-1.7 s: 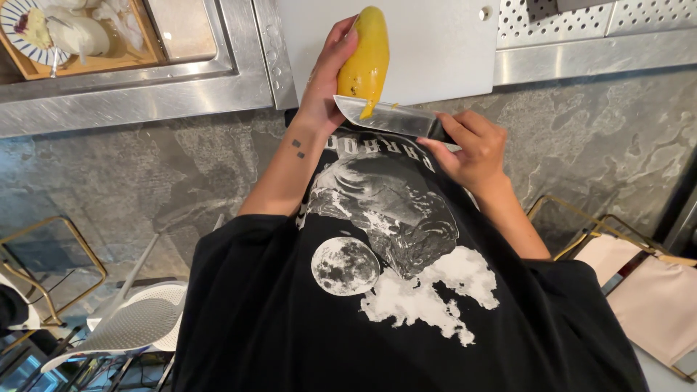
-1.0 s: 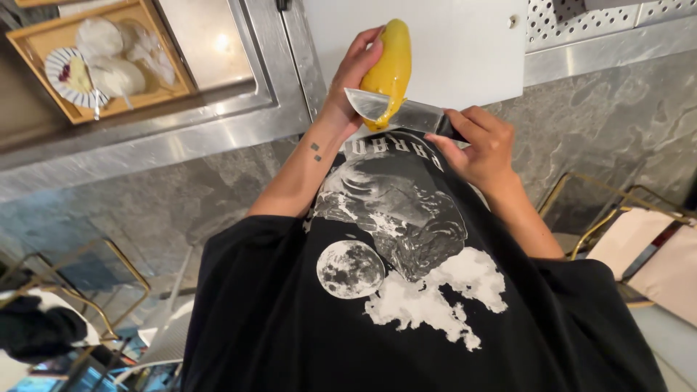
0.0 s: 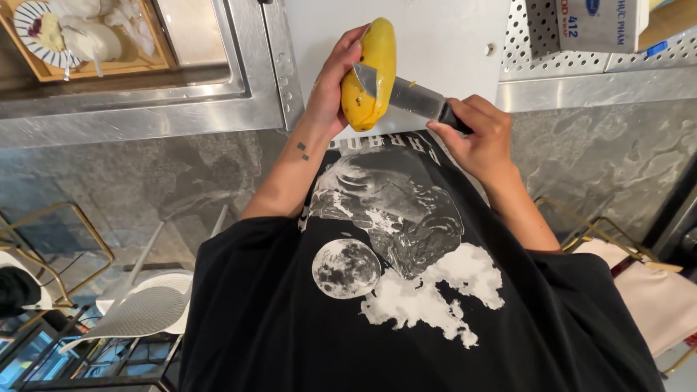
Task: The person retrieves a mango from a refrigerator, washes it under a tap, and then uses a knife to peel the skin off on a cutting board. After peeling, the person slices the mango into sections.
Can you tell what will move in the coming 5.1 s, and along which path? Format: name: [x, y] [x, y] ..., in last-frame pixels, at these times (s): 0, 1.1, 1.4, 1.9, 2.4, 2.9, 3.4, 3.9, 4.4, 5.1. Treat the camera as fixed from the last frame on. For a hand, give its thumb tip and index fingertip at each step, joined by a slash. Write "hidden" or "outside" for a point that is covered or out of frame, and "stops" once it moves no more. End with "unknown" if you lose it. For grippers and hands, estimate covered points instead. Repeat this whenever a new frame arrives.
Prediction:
yellow mango: [369, 74] [370, 99] [365, 99] [354, 84] [352, 73] [349, 78] [344, 71] [344, 67] [358, 79] [364, 92]
kitchen knife with black handle: [415, 99] [414, 91] [421, 89] [459, 63] [510, 34] [511, 57] [476, 32] [451, 68] [347, 158] [349, 148]
left hand: [357, 48]/[373, 30] [369, 74]/[384, 53] [369, 74]/[384, 54] [355, 68]/[356, 40] [336, 50]/[359, 44] [329, 61]/[354, 46] [311, 43]/[355, 26] [313, 28]/[339, 9] [335, 34]/[383, 65] [342, 39]/[358, 57]
right hand: [429, 122]/[444, 105] [427, 115]/[433, 103] [434, 114]/[440, 108] [462, 92]/[494, 110] [516, 67]/[532, 61] [516, 91]/[531, 87] [481, 59]/[503, 82] [461, 102]/[468, 77] [368, 164]/[376, 125] [374, 151]/[377, 113]

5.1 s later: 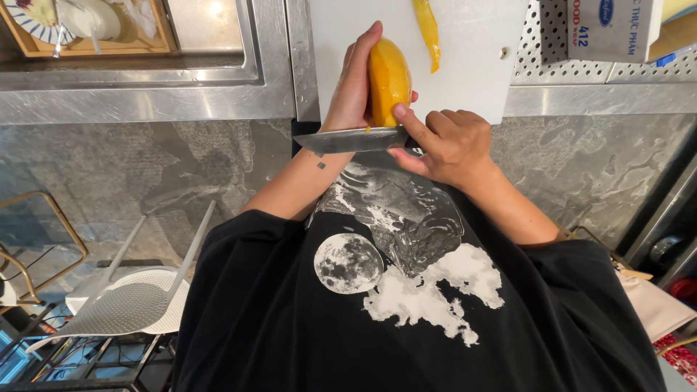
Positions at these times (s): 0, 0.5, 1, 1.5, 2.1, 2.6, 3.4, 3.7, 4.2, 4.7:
yellow mango: [389, 82] [384, 83] [373, 71] [392, 77] [378, 73] [386, 82] [377, 74] [396, 85] [379, 72] [383, 80]
kitchen knife with black handle: [365, 139] [366, 136] [406, 125] [405, 128] [414, 122] [415, 128] [423, 127] [424, 116] [428, 114] [429, 110]
left hand: [377, 24]/[382, 48] [377, 33]/[377, 46] [366, 29]/[371, 31] [396, 53]/[398, 32] [365, 33]/[390, 23] [385, 41]/[398, 39] [353, 35]/[382, 16] [386, 46]/[407, 36] [368, 35]/[392, 19] [374, 43]/[400, 31]
right hand: [389, 144]/[398, 105] [392, 149]/[394, 115] [425, 139]/[437, 101] [423, 142]/[434, 101] [430, 142]/[443, 96] [433, 145]/[439, 102] [435, 147]/[458, 97] [434, 142]/[459, 89] [442, 142]/[453, 94] [440, 135]/[449, 90]

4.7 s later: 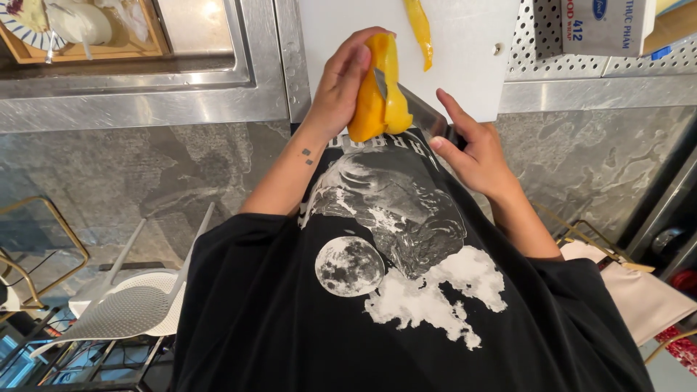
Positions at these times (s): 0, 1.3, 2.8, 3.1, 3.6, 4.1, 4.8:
yellow mango: [375, 87] [394, 73] [373, 61] [366, 40] [375, 44] [382, 63] [373, 74]
kitchen knife with black handle: [423, 114] [426, 86] [474, 49] [421, 78] [409, 101] [416, 96] [461, 54]
left hand: [364, 51]/[390, 37] [405, 91]/[396, 35] [396, 73]/[366, 32] [384, 72]/[352, 17] [400, 79]/[362, 16] [398, 96]/[371, 33] [389, 103]/[367, 42]
right hand: [434, 139]/[442, 94] [435, 119]/[457, 76] [469, 77]/[496, 57] [433, 107]/[453, 128] [428, 121]/[459, 135] [432, 118]/[463, 133] [466, 83]/[480, 95]

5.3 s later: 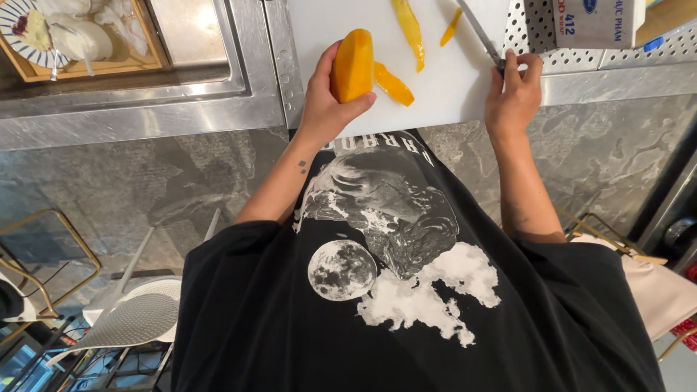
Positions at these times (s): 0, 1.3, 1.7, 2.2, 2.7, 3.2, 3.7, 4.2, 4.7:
yellow mango: [353, 65] [352, 82] [353, 83] [349, 85] [354, 91] [353, 95] [350, 98] [345, 100] [353, 99]
kitchen knife with black handle: [482, 38] [345, 143] [347, 143] [349, 146] [371, 142] [382, 138] [391, 139] [400, 133] [400, 134]
left hand: [372, 95]/[346, 43] [333, 53]/[353, 33] [333, 54]/[352, 34] [335, 61]/[356, 39] [347, 83]/[367, 50] [343, 93]/[372, 58] [336, 101]/[368, 65] [324, 105]/[359, 61] [334, 114]/[358, 48]
right hand: [498, 66]/[511, 50] [365, 155]/[372, 114] [365, 155]/[371, 111] [371, 159]/[373, 121] [387, 154]/[397, 112] [397, 150]/[412, 106] [402, 155]/[420, 106] [410, 152]/[431, 103] [408, 158]/[431, 104]

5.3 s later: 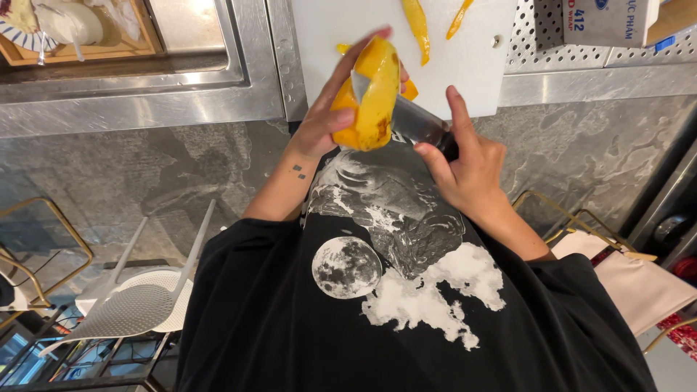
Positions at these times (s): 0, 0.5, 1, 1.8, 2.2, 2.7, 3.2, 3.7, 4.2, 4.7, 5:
yellow mango: [366, 95] [371, 89] [373, 92] [384, 50] [376, 38] [382, 34] [376, 53] [379, 62] [378, 66] [367, 69] [369, 79]
kitchen knife with black handle: [411, 119] [412, 116] [418, 112] [484, 61] [455, 65] [428, 71] [455, 73] [370, 140] [363, 139] [379, 138] [377, 144]
left hand: [352, 114]/[384, 34] [384, 122]/[393, 54] [388, 124]/[397, 54] [407, 76]/[381, 25] [400, 72]/[377, 14] [401, 69]/[376, 2] [366, 29]/[384, 4] [359, 30]/[386, 1] [360, 32]/[386, 1] [357, 54]/[381, 5] [365, 74]/[389, 11]
right hand: [418, 146]/[455, 93] [419, 143]/[454, 90] [426, 136]/[456, 84] [475, 90]/[501, 69] [448, 98]/[475, 73] [436, 100]/[479, 69] [457, 108]/[494, 73] [391, 151]/[404, 108] [386, 151]/[392, 112] [401, 149]/[409, 110] [400, 154]/[407, 114]

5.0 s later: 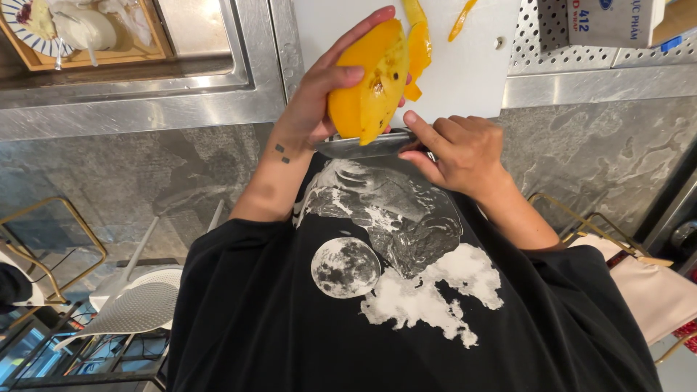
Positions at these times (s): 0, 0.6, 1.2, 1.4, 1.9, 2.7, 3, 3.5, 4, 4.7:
yellow mango: [368, 79] [375, 83] [362, 88] [361, 89] [366, 87] [365, 90] [364, 93] [373, 78] [374, 81] [392, 63]
kitchen knife with black handle: [378, 145] [385, 142] [396, 137] [396, 138] [401, 133] [414, 119] [416, 115] [424, 103] [428, 109] [518, 39]
left hand: [363, 75]/[388, 12] [370, 89]/[399, 24] [340, 68]/[385, 30] [347, 72]/[383, 33] [351, 82]/[382, 37] [348, 95]/[374, 29] [345, 98]/[377, 35] [381, 129]/[379, 33] [387, 123]/[386, 37] [413, 92]/[396, 23]
right hand: [401, 154]/[407, 114] [404, 155]/[416, 111] [414, 150]/[427, 105] [410, 151]/[424, 105] [413, 149]/[432, 101] [423, 141]/[450, 90] [425, 140]/[453, 88] [430, 130]/[463, 83] [433, 133]/[468, 82] [509, 58]/[551, 23]

